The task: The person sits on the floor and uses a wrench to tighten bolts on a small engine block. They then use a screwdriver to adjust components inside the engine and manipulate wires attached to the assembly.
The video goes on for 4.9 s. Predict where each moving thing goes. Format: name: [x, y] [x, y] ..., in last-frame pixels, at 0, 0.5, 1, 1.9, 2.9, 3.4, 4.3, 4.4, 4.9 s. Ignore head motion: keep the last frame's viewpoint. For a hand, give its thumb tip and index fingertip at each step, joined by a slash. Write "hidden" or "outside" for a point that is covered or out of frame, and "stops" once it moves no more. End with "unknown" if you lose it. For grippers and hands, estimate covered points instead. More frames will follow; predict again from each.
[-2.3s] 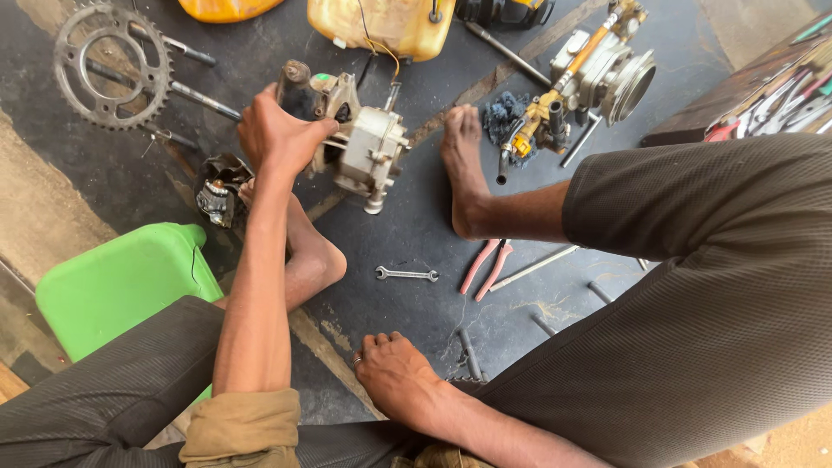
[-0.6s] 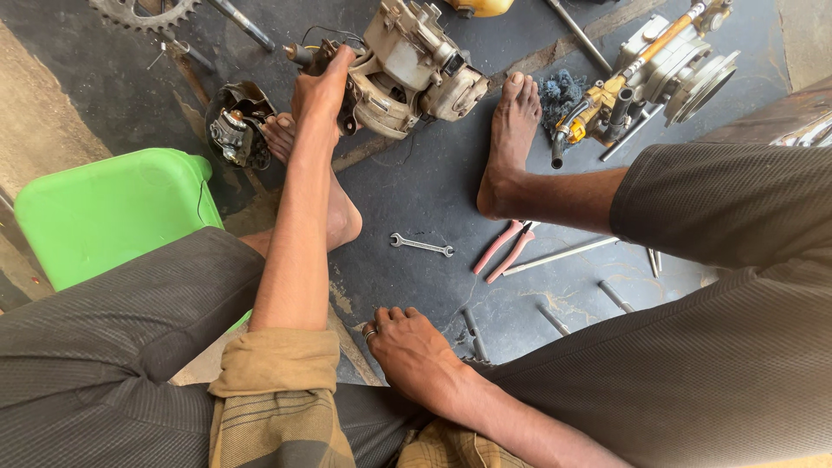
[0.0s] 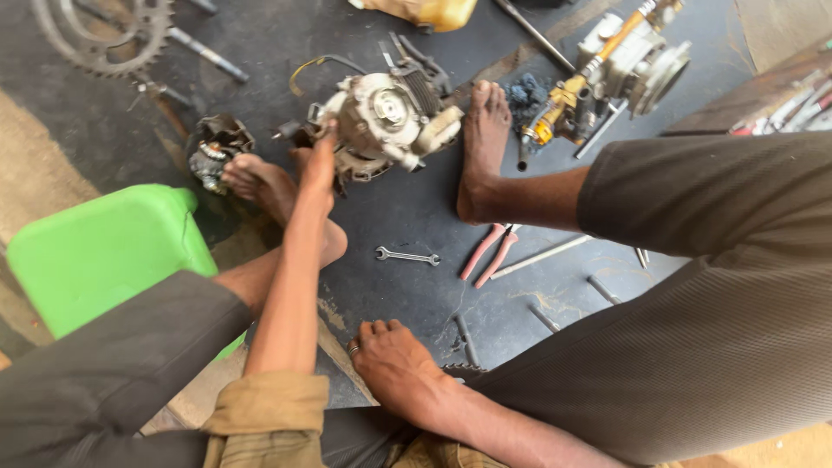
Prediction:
left hand: [334, 119]/[321, 132] [309, 148]/[298, 156] [379, 150]/[339, 79] [355, 193]/[328, 96] [282, 109]/[312, 104] [298, 101]/[316, 108] [265, 103]/[285, 112] [260, 108]/[278, 126] [290, 99]/[288, 91]
right hand: [369, 362]/[367, 350] [366, 378]/[359, 358] [366, 382]/[358, 363] [377, 391]/[373, 388] [391, 353]/[378, 335] [403, 345]/[383, 329] [410, 338]/[397, 325] stops

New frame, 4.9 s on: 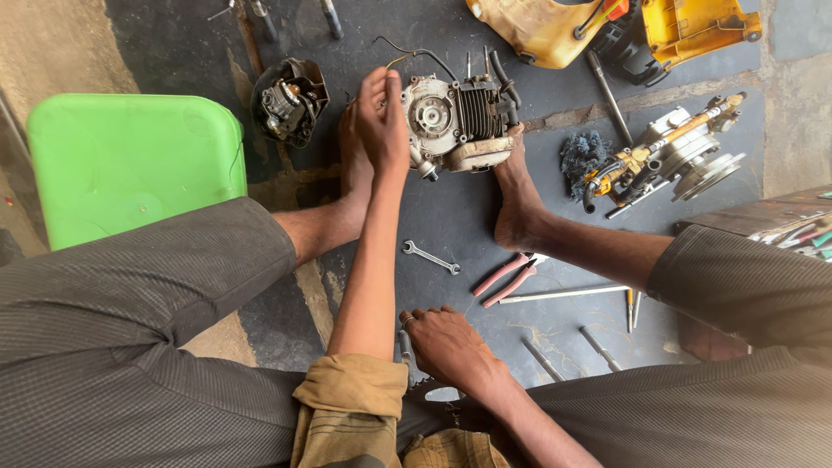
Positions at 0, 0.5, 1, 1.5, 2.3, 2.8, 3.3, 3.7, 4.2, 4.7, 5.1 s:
small metal engine block: [452, 124] [457, 122] [454, 124] [457, 123] [454, 121] [452, 120] [453, 121] [450, 117] [452, 111] stops
teal-handled screwdriver: hidden [529, 129] [521, 109] [528, 101] hidden hidden hidden hidden hidden [505, 29] [545, 76]
left hand: [390, 72]/[386, 64] [416, 91]/[404, 82] [416, 95]/[407, 87] [418, 95]/[407, 87] [417, 94]/[406, 86] [418, 94]/[407, 87] [415, 96]/[408, 89] [413, 98]/[407, 90] [412, 97]/[404, 87] [409, 101]/[401, 91] [407, 96]/[395, 76]
right hand: [419, 333]/[413, 323] [519, 131]/[526, 121] [510, 110]/[516, 111] [515, 97]/[520, 102] [493, 107]/[503, 106] [484, 99]/[492, 85] [488, 109]/[488, 102] [489, 108]/[492, 110] [488, 104]/[484, 94] [491, 34]/[508, 26] [540, 76]/[565, 85]

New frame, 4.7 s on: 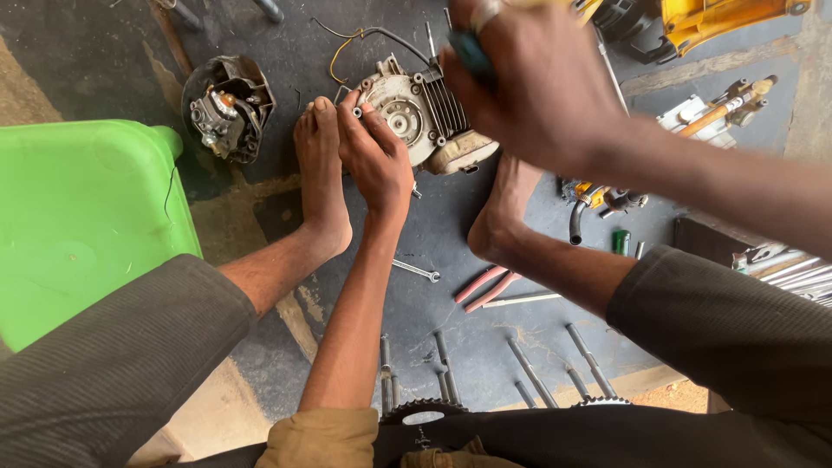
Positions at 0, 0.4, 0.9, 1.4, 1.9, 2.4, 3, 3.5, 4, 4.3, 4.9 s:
teal-handled screwdriver: [468, 52] [534, 70] [538, 85] [500, 59] [498, 56] [497, 57] [500, 56] [503, 55] [502, 49] stops
left hand: [368, 107]/[359, 91] [363, 106]/[347, 80] [434, 54]/[416, 40] [422, 46]/[424, 54] [420, 44]/[422, 46] [419, 38]/[418, 39] outside [458, 18]/[446, 32] [452, 8]/[441, 28] outside [449, 26]/[438, 30]
right hand: [450, 58]/[472, 49] [525, 72]/[556, 81] [530, 95]/[531, 100] [481, 75]/[486, 82] [481, 74]/[486, 71] [484, 74]/[489, 75] [490, 74]/[491, 73] [488, 69]/[496, 71] [491, 59]/[493, 66] stops

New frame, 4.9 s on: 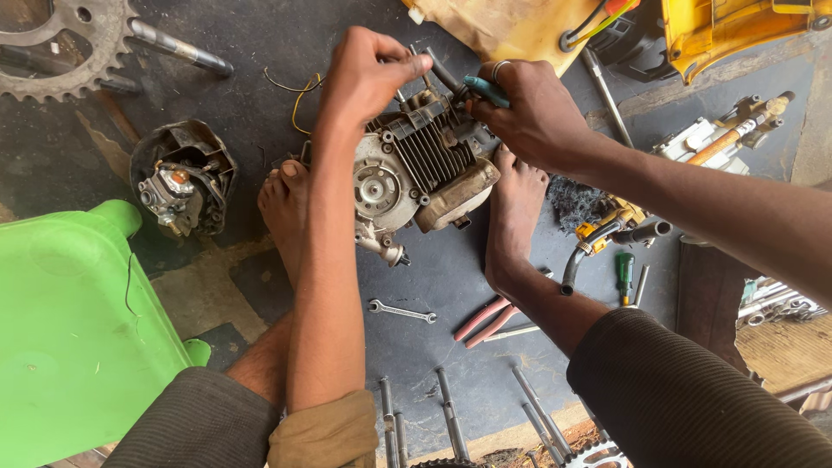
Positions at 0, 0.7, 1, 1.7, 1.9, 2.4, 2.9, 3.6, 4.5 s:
teal-handled screwdriver: [484, 90] [483, 90] [483, 88] [492, 86] [495, 87] [528, 117] [542, 118] [562, 120] [562, 120]
left hand: [423, 60]/[411, 62] [422, 58]/[415, 50] [417, 48]/[414, 42] [417, 47]/[415, 46] [426, 35]/[431, 47] [419, 25]/[415, 27] [371, 70]/[367, 66] [381, 101]/[367, 105] [387, 101]/[374, 106]
right hand: [470, 103]/[479, 106] [470, 101]/[481, 103] [469, 101]/[480, 104] [472, 106]/[480, 103] [472, 110]/[478, 97] [523, 131]/[516, 118] [499, 145]/[488, 109] [463, 148]/[478, 111] [462, 149]/[473, 120]

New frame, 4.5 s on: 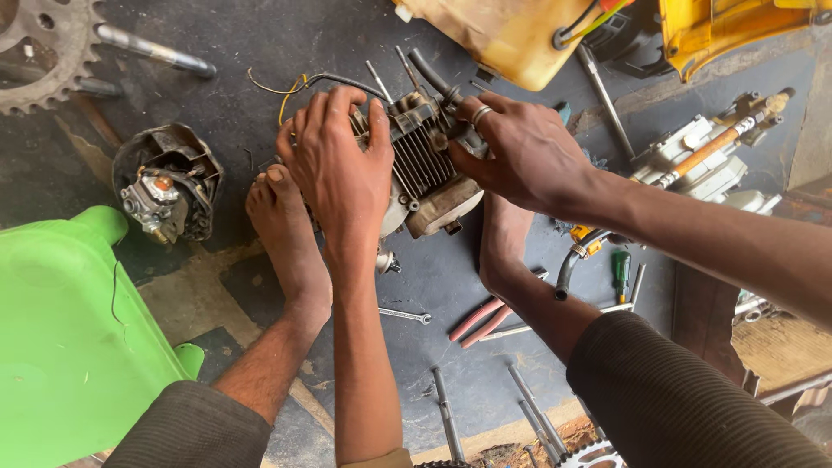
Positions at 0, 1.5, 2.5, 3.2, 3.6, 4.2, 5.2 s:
black spark plug cap with lead: [464, 134] [472, 135] [551, 140] [481, 76] [542, 118] [533, 107] [529, 99]
left hand: [375, 102]/[361, 108] [370, 107]/[368, 112] [375, 111]/[377, 124] stops
right hand: [453, 151]/[465, 120] [476, 150]/[471, 118] [576, 119]/[548, 105] [482, 95]/[472, 57] [533, 136]/[537, 110] [526, 129]/[530, 99] [528, 111]/[544, 88]

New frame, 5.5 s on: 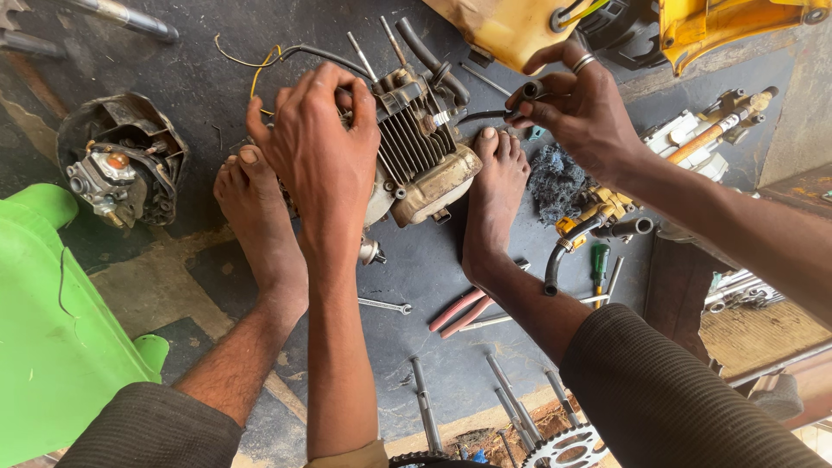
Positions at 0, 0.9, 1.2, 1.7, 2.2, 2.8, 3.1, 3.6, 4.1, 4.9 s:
small metal engine block: [395, 153] [377, 160] [377, 160] [377, 160] [377, 160] [398, 158] [395, 156] [406, 159] [409, 162] [398, 164]
black spark plug cap with lead: [526, 92] [529, 107] [524, 103] [516, 94] [471, 105] [450, 116] [449, 115] [467, 125] [465, 126] [450, 134]
left hand: [357, 83]/[353, 93] [500, 125]/[495, 119] [492, 130]/[497, 101] [489, 129]/[494, 99] [410, 82]/[399, 39] [405, 76]/[382, 55] [405, 67]/[369, 42] [416, 62]/[359, 30] [426, 71]/[392, 74] [427, 70]/[387, 81]
right hand: [525, 105]/[529, 79] [537, 115]/[529, 100] [534, 113]/[523, 97] [528, 112]/[516, 92] [478, 118]/[485, 93] [463, 124]/[460, 107] [463, 116]/[459, 106] [467, 135]/[458, 93] [480, 157]/[475, 131] [458, 128]/[428, 111]

